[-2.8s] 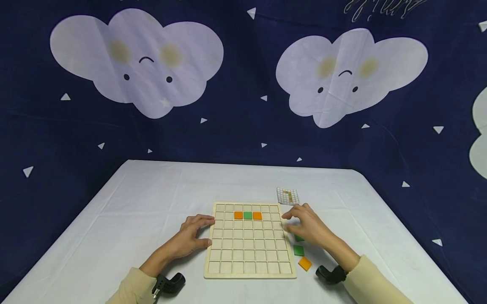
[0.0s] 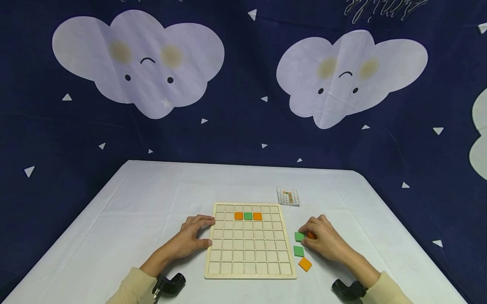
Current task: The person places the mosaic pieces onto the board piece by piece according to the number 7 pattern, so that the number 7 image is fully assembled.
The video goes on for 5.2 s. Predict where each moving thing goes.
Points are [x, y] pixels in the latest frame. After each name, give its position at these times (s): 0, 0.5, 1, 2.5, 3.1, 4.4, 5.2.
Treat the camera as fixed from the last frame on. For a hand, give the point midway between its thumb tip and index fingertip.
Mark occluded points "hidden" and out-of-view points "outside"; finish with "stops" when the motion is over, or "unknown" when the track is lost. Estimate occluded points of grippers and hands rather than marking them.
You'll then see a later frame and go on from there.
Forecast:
green square mosaic tile: [300, 236] [293, 230] [282, 225] [261, 221] [258, 223] stops
right hand: [301, 238] [295, 232] [285, 227] [262, 222] [259, 224] [259, 224] [276, 221]

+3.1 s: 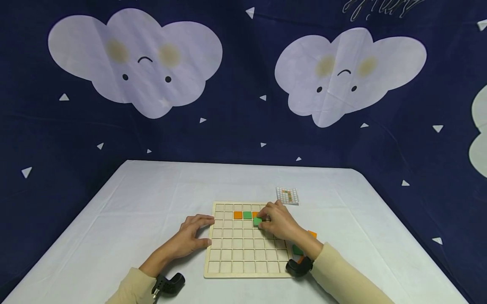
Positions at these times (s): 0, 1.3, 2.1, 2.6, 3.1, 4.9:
right hand: [259, 223] [259, 223] [275, 220] [289, 225] [299, 229] [313, 237]

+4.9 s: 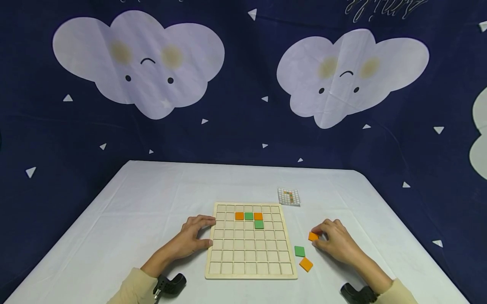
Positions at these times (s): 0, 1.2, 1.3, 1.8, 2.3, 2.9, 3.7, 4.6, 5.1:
orange square mosaic tile: [314, 236] [308, 234] [306, 233] [294, 228] [279, 227] [267, 231] [260, 233] stops
right hand: [314, 238] [310, 235] [308, 234] [295, 230] [280, 228] [268, 232] [260, 234] [259, 235] [264, 233]

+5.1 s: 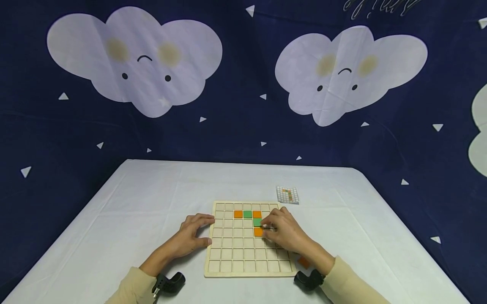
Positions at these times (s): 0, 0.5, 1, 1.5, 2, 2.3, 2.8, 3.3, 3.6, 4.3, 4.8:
green square mosaic tile: [298, 249] [298, 249] [298, 249] [298, 249] [298, 249] [298, 248] [299, 249] [298, 248] [296, 245] [284, 239] [272, 236]
right hand: [263, 231] [277, 230] [287, 238] [291, 246] [293, 250] [297, 251] [300, 251] [300, 250] [298, 247] [286, 241] [274, 238]

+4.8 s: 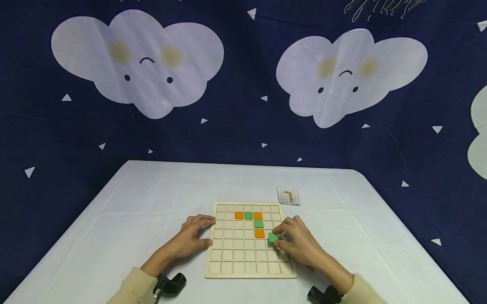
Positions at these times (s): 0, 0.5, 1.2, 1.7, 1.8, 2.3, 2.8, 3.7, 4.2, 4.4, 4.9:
green square mosaic tile: [272, 237] [265, 240] [260, 243] stops
right hand: [275, 239] [267, 241] [262, 244] [262, 245] [262, 245] [261, 245] [268, 239] [292, 244] [301, 252] [303, 255] [307, 261]

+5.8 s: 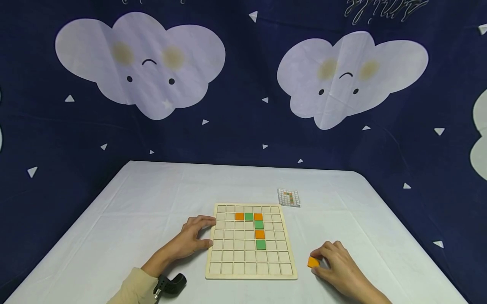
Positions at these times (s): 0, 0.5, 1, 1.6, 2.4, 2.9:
orange square mosaic tile: [313, 263] [313, 261] [302, 253] [283, 247] [266, 252] [262, 255]
right hand: [312, 265] [312, 264] [301, 256] [282, 250] [266, 255] [261, 257]

